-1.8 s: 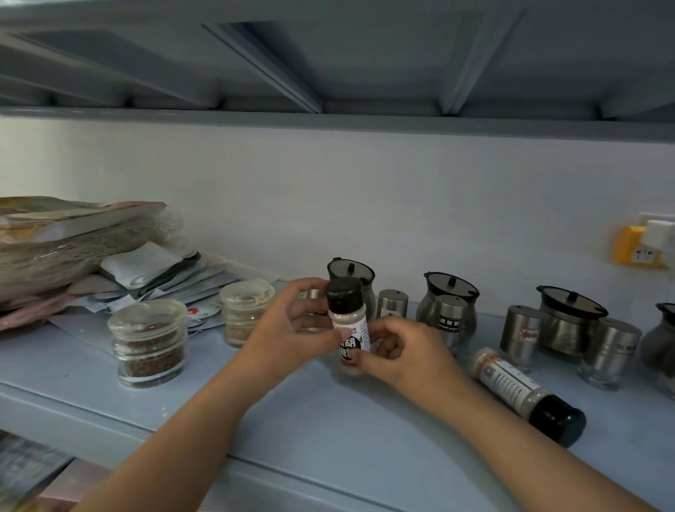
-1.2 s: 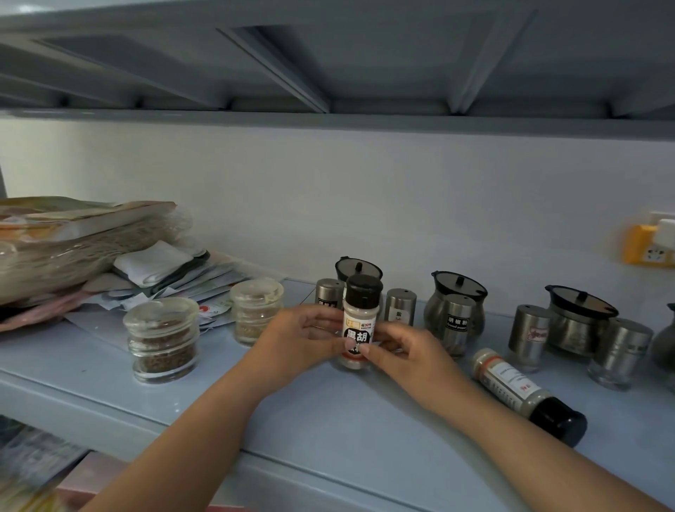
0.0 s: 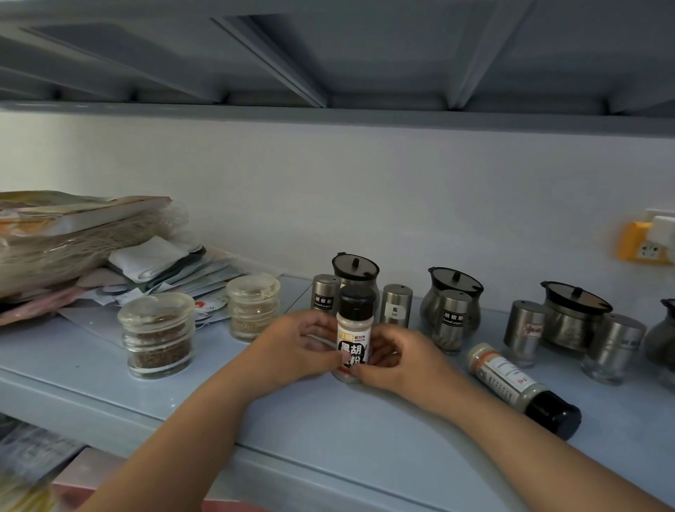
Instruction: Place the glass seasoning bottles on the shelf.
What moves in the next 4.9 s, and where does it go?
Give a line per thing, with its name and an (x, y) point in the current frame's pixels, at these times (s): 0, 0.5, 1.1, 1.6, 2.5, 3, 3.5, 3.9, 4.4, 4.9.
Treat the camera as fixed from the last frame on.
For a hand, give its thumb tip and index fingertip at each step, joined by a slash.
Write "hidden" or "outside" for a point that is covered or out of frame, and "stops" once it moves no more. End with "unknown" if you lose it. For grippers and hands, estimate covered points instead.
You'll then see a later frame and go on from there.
white pepper bottle with black cap: (522, 390) (522, 390) (522, 390) (522, 390) (530, 395) (516, 384) (522, 343) (511, 328) (510, 318) (470, 333)
left hand: (347, 357)/(347, 331) (356, 366)/(347, 326) (369, 348)/(352, 343) (550, 319)/(532, 317) (532, 421)/(543, 359) (516, 398)/(526, 359) (526, 357)/(513, 326) (504, 331)/(509, 311) (508, 328)/(505, 299) (468, 341)/(475, 315)
right hand: (344, 369)/(348, 341) (341, 370)/(347, 345) (360, 350)/(367, 307) (496, 327)/(485, 325) (525, 350)/(515, 347) (534, 358)/(510, 352) (518, 373)/(507, 330) (508, 366)/(494, 318) (491, 354)/(506, 311) (464, 360)/(468, 321)

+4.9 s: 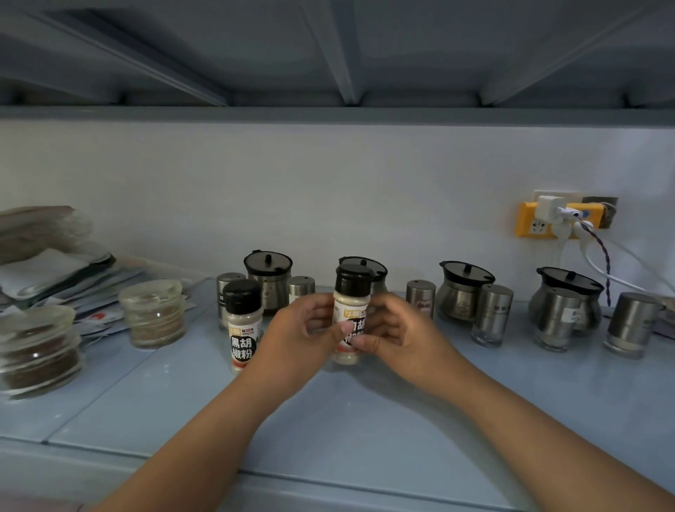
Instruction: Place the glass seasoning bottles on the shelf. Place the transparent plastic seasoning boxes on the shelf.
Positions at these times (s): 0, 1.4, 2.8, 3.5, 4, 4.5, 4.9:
white pepper bottle with black cap: (350, 315) (343, 329) stops
clear seasoning box with dark brown spice: (38, 350) (38, 350) (38, 350) (48, 352) (52, 350) (106, 349) (205, 355)
left hand: (352, 323)/(352, 297) (340, 357)/(344, 330) (13, 328)/(10, 319) (32, 365)/(1, 316) (40, 366)/(7, 323) (81, 375)/(62, 316) (187, 389)/(176, 320)
right hand: (350, 340)/(353, 304) (334, 372)/(343, 320) (44, 387)/(41, 333) (3, 385)/(20, 306) (17, 380)/(10, 313) (54, 388)/(64, 308) (164, 404)/(173, 313)

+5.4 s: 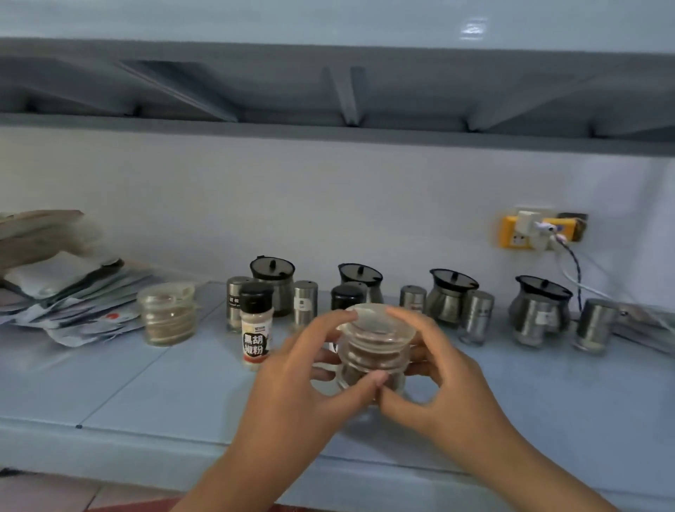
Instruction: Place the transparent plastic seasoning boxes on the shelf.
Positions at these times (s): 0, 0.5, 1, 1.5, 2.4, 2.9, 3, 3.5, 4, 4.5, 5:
clear seasoning box with dark brown spice: (374, 354) (446, 342) (446, 345) stops
left hand: (384, 385)/(369, 319) (460, 356)/(451, 311) (452, 361)/(445, 314) (456, 362)/(443, 313) (448, 343)/(446, 315) (298, 309)/(303, 291) (257, 304)/(262, 289) (142, 289)/(137, 270) (148, 287)/(141, 262) (169, 304)/(152, 276) (178, 318)/(156, 280)
right hand: (372, 390)/(376, 312) (444, 368)/(454, 311) (449, 370)/(452, 316) (448, 374)/(451, 316) (435, 361)/(438, 314) (321, 366)/(321, 318) (283, 385)/(281, 338) (140, 371)/(144, 317) (145, 333)/(182, 276) (144, 337)/(180, 275) (155, 336)/(172, 282)

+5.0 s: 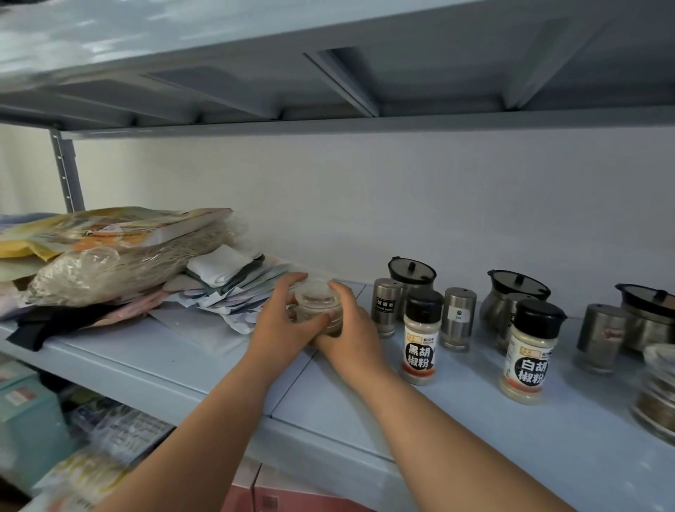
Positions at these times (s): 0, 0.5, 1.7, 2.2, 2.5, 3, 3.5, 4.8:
clear seasoning box with light tan spice: (316, 309) (309, 314) (464, 347) outside outside outside outside outside
left hand: (333, 317)/(313, 277) (330, 319)/(310, 286) (489, 353)/(474, 296) outside outside outside outside outside
right hand: (313, 332)/(325, 280) (304, 335)/(313, 281) (443, 397)/(481, 276) outside outside outside outside outside

